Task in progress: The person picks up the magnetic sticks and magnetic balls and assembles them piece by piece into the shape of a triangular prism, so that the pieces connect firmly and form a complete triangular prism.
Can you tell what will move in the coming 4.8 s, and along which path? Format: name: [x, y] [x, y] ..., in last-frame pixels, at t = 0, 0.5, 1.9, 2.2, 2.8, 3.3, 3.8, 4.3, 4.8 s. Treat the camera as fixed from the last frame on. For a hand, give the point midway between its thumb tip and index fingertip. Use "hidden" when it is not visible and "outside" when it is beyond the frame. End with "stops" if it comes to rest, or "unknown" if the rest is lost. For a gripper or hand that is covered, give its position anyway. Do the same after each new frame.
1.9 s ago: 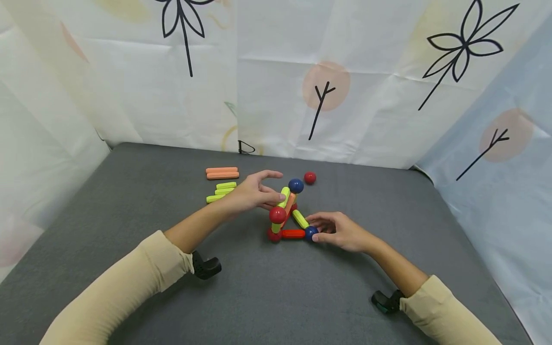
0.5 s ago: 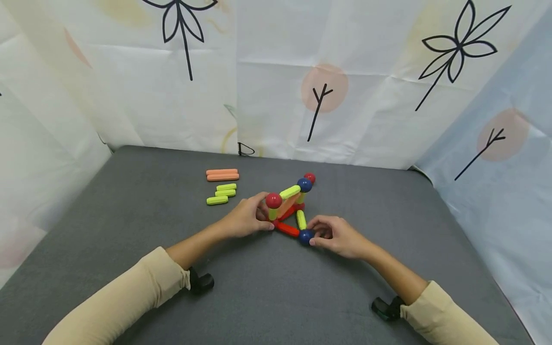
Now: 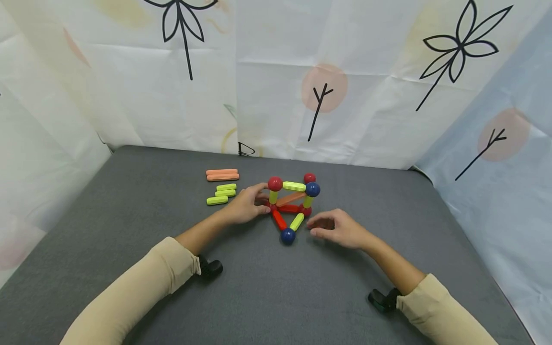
short yellow magnetic stick: [217, 200] [217, 200] [262, 211] [286, 220] [287, 225] stops
red magnetic ball: [310, 178] [310, 178] [310, 178] [310, 178] [310, 178] [310, 178] [310, 178] [310, 177] [308, 162]
left hand: [271, 200] [265, 198] [262, 215] [285, 223] [270, 213] [274, 205] stops
right hand: [307, 230] [306, 209] [305, 210] [304, 210] [304, 210] [307, 209] [313, 177] [308, 175] [307, 163]

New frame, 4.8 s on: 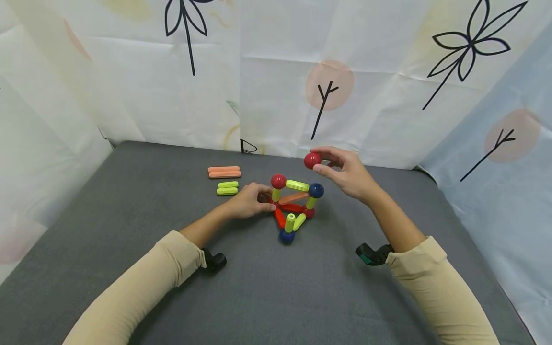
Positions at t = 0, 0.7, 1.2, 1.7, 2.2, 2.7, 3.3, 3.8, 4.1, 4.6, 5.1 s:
red magnetic ball: [312, 161] [294, 209] [293, 211] stops
long orange magnetic stick: [225, 174] [225, 174] [225, 174] [225, 174] [225, 174] [225, 174] [225, 174] [225, 174] [223, 175] [236, 176] [272, 204]
left hand: [275, 204] [275, 205] [275, 204] [275, 204] [275, 204] [264, 194] [222, 177] [220, 173] [218, 174] [238, 178] [272, 206]
right hand: [311, 161] [294, 211] [292, 211] [322, 176] [309, 209] [306, 212] stops

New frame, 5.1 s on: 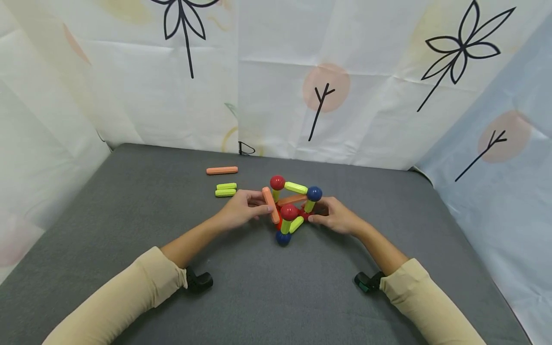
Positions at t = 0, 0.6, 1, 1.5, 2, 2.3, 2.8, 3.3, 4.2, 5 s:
short yellow magnetic stick: [225, 193] [225, 193] [225, 193] [225, 193] [225, 193] [224, 193] [223, 194] [257, 199] [282, 203] [285, 189]
left hand: [271, 207] [281, 213] [279, 208] [278, 203] [276, 209] [253, 199] [224, 195] [254, 190] [278, 192] [277, 220]

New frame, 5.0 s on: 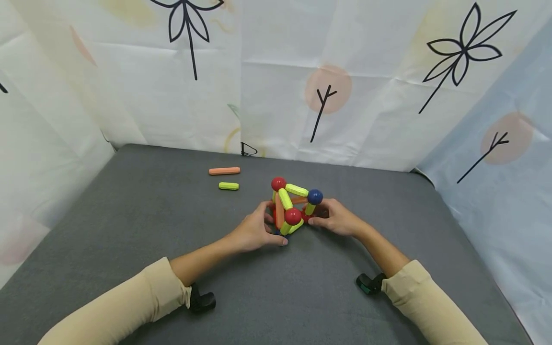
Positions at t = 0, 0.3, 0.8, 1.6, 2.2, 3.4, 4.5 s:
long orange magnetic stick: [224, 172] [224, 172] [224, 172] [224, 172] [227, 170] [281, 231] [289, 208]
left hand: [279, 221] [277, 215] [273, 207] [225, 167] [223, 167] [281, 228] [288, 206]

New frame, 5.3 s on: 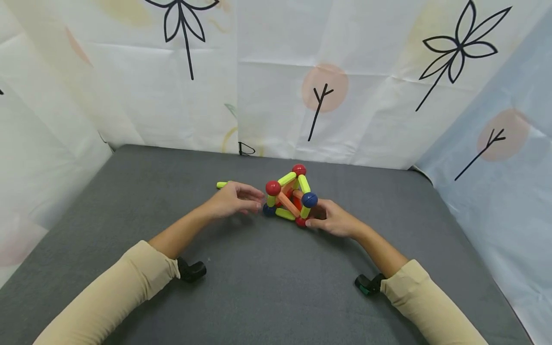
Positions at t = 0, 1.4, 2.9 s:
short yellow magnetic stick: [223, 185] [264, 178] [291, 193]
left hand: [260, 203] [259, 172] [290, 189]

